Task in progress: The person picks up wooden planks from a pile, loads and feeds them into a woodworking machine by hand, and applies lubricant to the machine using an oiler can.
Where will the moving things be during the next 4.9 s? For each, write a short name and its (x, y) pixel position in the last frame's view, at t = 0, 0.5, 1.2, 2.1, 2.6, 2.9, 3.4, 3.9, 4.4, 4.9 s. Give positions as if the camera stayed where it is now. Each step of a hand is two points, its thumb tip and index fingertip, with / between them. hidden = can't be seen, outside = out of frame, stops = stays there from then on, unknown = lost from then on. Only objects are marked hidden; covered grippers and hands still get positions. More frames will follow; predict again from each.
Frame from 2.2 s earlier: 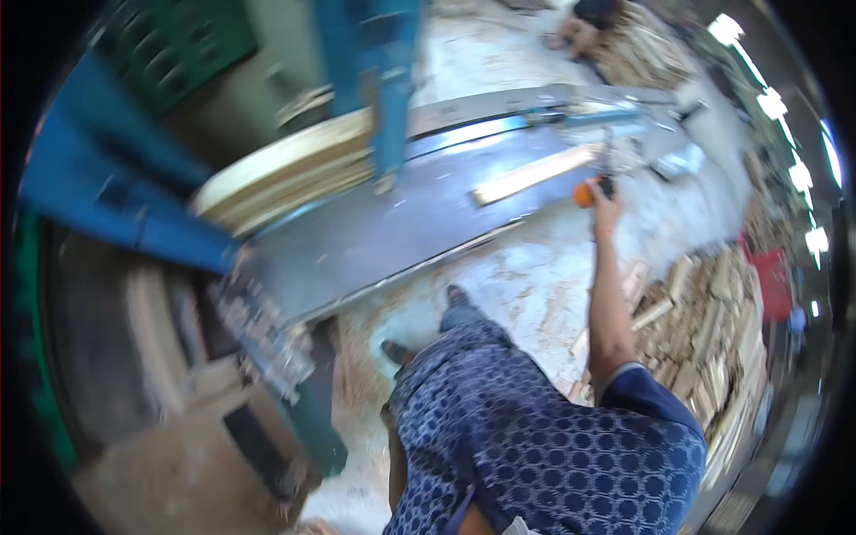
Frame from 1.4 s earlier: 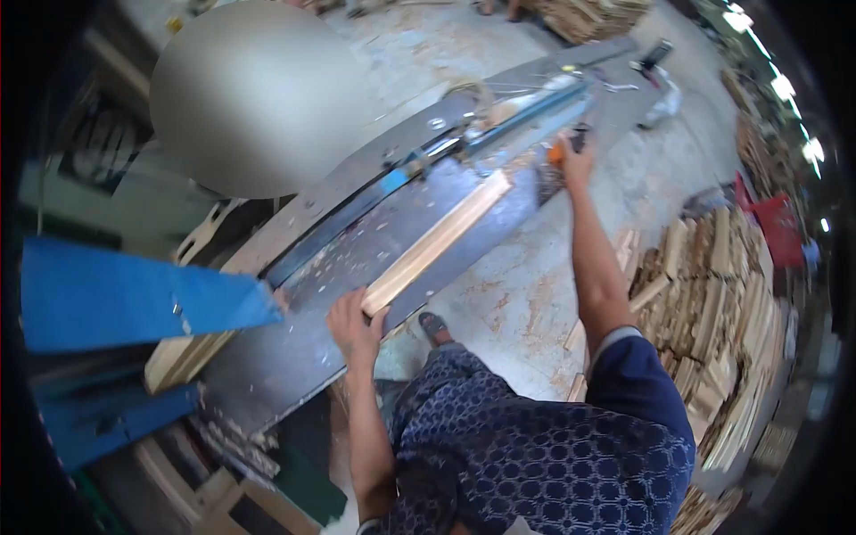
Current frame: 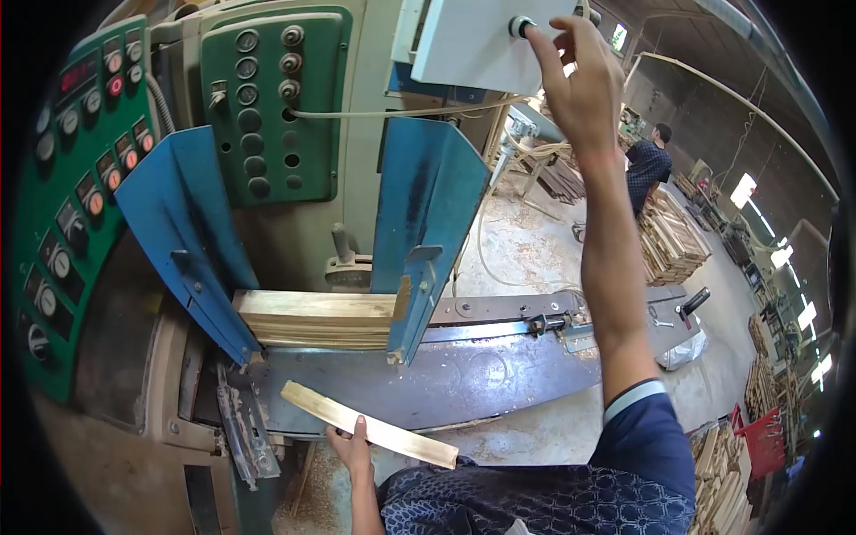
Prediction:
pale wooden plank: (368, 428) (365, 422) (341, 390) (318, 374) (359, 422) (329, 457) (289, 493) (298, 463) (296, 468) (296, 454)
left hand: (362, 420)/(341, 417) (355, 419)/(340, 417) (325, 376)/(323, 383) (335, 389)/(308, 379) (337, 410)/(330, 415) (311, 445)/(309, 446) (289, 487)/(281, 484) (301, 467)/(290, 463) (301, 472)/(293, 467) (287, 451)/(295, 446)
right hand: (537, 37)/(554, 30) (495, 87)/(490, 62) (393, 437)/(382, 405) (370, 412)/(353, 381) (442, 432)/(420, 411) (579, 121)/(577, 95) (533, 18)/(535, 6) (540, 14)/(554, 12) (504, 5)/(521, 9) (443, 198)/(442, 157)

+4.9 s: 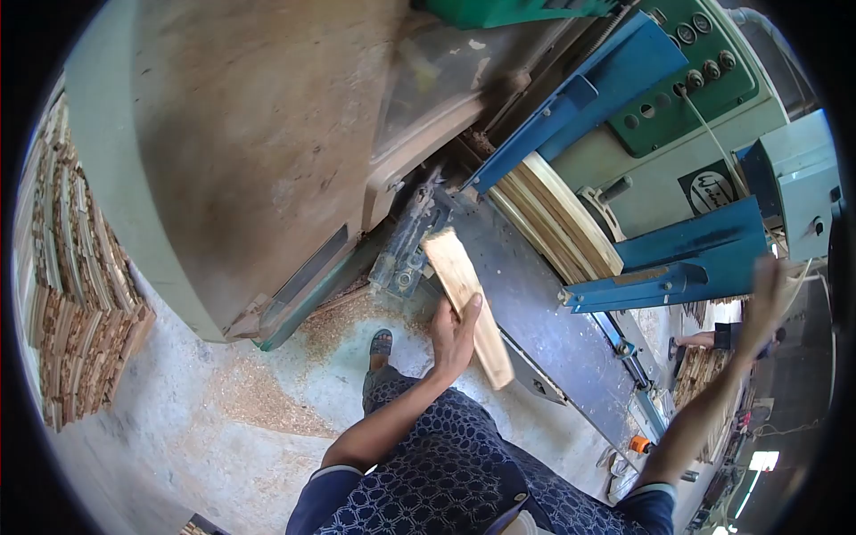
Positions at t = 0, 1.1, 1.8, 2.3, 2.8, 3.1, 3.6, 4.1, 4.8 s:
pale wooden plank: (468, 306) (607, 409) (618, 412) (618, 412) hidden hidden hidden hidden hidden
left hand: (476, 300)/(473, 298) (418, 384)/(415, 377) (439, 409)/(434, 409) (480, 414)/(474, 411) outside outside outside outside outside
right hand: (756, 277)/(765, 256) (610, 429)/(619, 410) (607, 441)/(620, 431) (422, 534)/(421, 530) outside outside outside outside outside

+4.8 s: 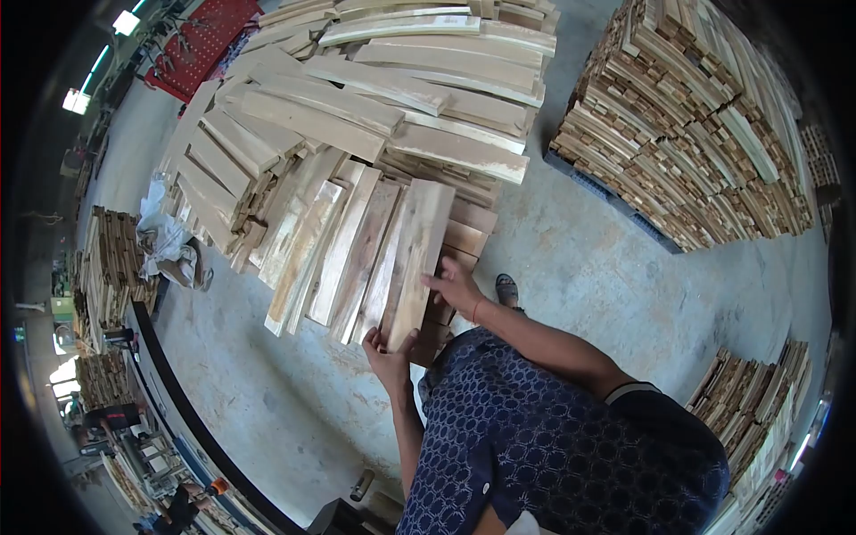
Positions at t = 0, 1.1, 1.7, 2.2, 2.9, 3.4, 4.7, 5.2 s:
bundle of wooden planks: (417, 265) (438, 282) (415, 299) (425, 295) (417, 301) (412, 300) (420, 297) (425, 300)
left hand: (412, 331)/(380, 331) (420, 345)/(393, 334) (399, 359)/(381, 364) (395, 360)/(398, 360) (411, 350)/(372, 357) (412, 350)/(350, 365) (414, 346)/(353, 355) (411, 355)/(352, 368)
right hand: (422, 275)/(428, 270) (467, 243)/(435, 234) (449, 291)/(399, 256) (453, 271)/(402, 263) (403, 268)/(375, 253) (407, 272)/(391, 261) (398, 279)/(405, 276) (416, 270)/(403, 264)

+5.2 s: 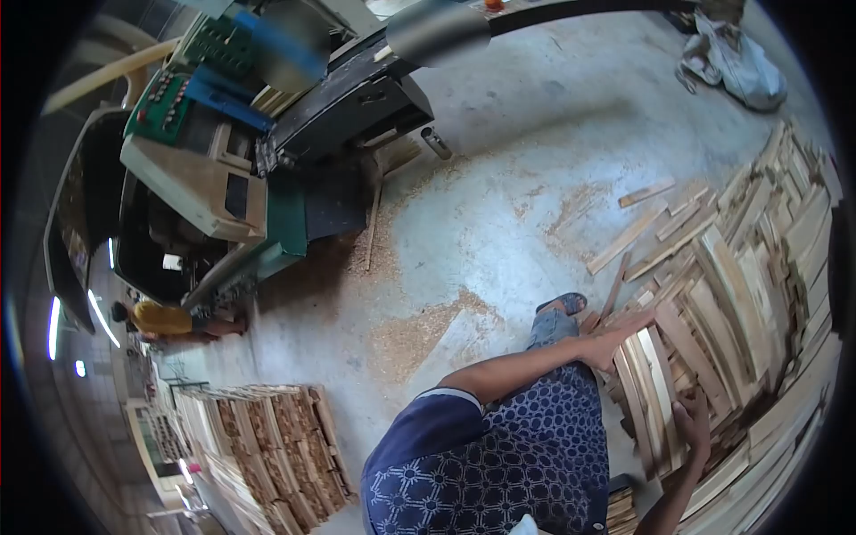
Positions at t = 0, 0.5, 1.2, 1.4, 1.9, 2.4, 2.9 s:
bundle of wooden planks: (647, 396) (651, 394) (663, 401) (663, 403) (644, 438) (525, 343) (380, 226)
left hand: (625, 372)/(650, 311) (620, 377)/(651, 320) (626, 383)/(663, 311) (629, 385)/(673, 319) (680, 369)/(675, 332) (489, 352)/(502, 296) (338, 232)/(347, 213)
right hand: (675, 412)/(683, 398) (703, 396)/(718, 380) (667, 431)/(695, 406) (636, 441)/(689, 399) (626, 496)/(643, 432) (558, 396)/(551, 348) (414, 255)/(427, 241)

